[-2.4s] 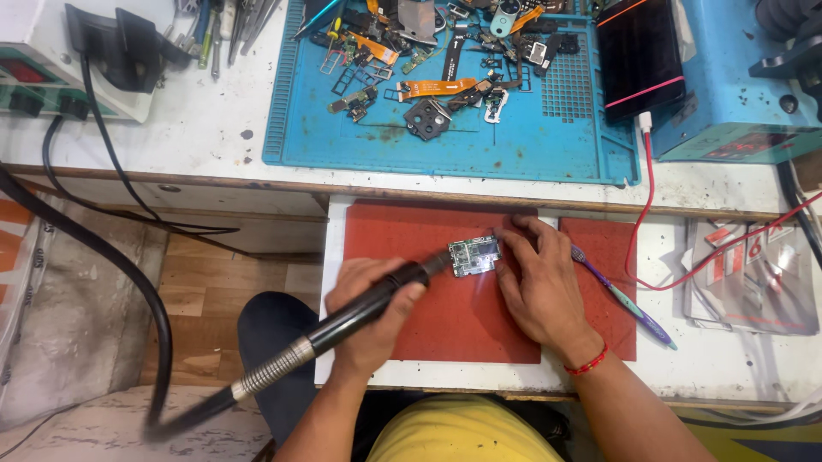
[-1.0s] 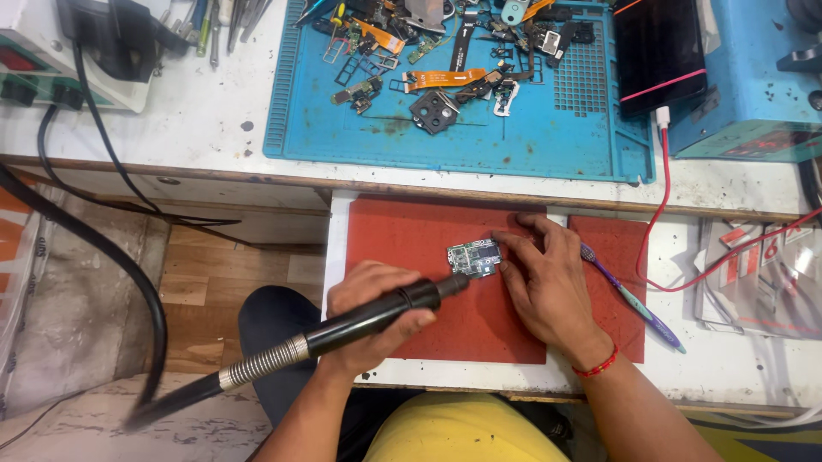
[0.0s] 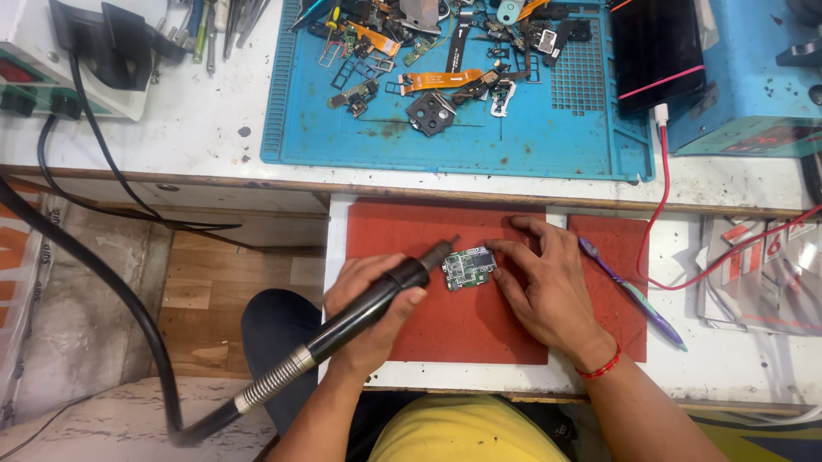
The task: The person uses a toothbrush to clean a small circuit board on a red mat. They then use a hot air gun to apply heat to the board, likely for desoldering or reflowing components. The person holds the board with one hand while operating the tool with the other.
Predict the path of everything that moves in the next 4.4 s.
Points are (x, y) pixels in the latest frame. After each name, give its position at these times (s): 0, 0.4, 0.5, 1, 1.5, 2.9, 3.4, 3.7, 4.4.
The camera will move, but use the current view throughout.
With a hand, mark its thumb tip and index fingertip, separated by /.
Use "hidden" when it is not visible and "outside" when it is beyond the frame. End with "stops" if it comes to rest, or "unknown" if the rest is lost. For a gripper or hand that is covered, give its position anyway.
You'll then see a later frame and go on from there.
right hand: (497, 271)/(490, 243) (494, 278)/(486, 246) (494, 277)/(486, 246) (492, 280)/(485, 244) (496, 276)/(494, 242) (504, 290)/(487, 248) (508, 280)/(504, 233) stops

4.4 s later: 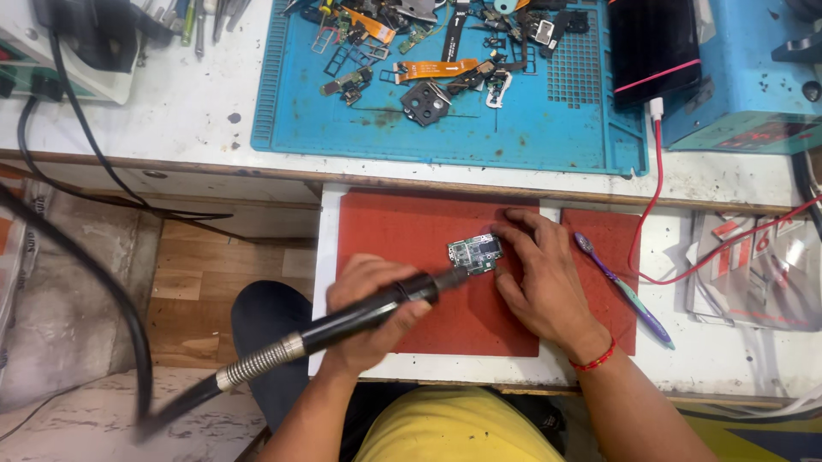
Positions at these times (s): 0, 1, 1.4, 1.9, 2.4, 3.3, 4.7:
black hot air gun: (342, 326) (332, 320) (325, 317) (339, 315) (337, 313) (344, 333) (345, 319)
left hand: (424, 298)/(409, 271) (409, 291)/(396, 268) (399, 280)/(386, 259) (410, 280)/(393, 254) (416, 282)/(398, 254) (422, 303)/(411, 272) (429, 296)/(412, 265)

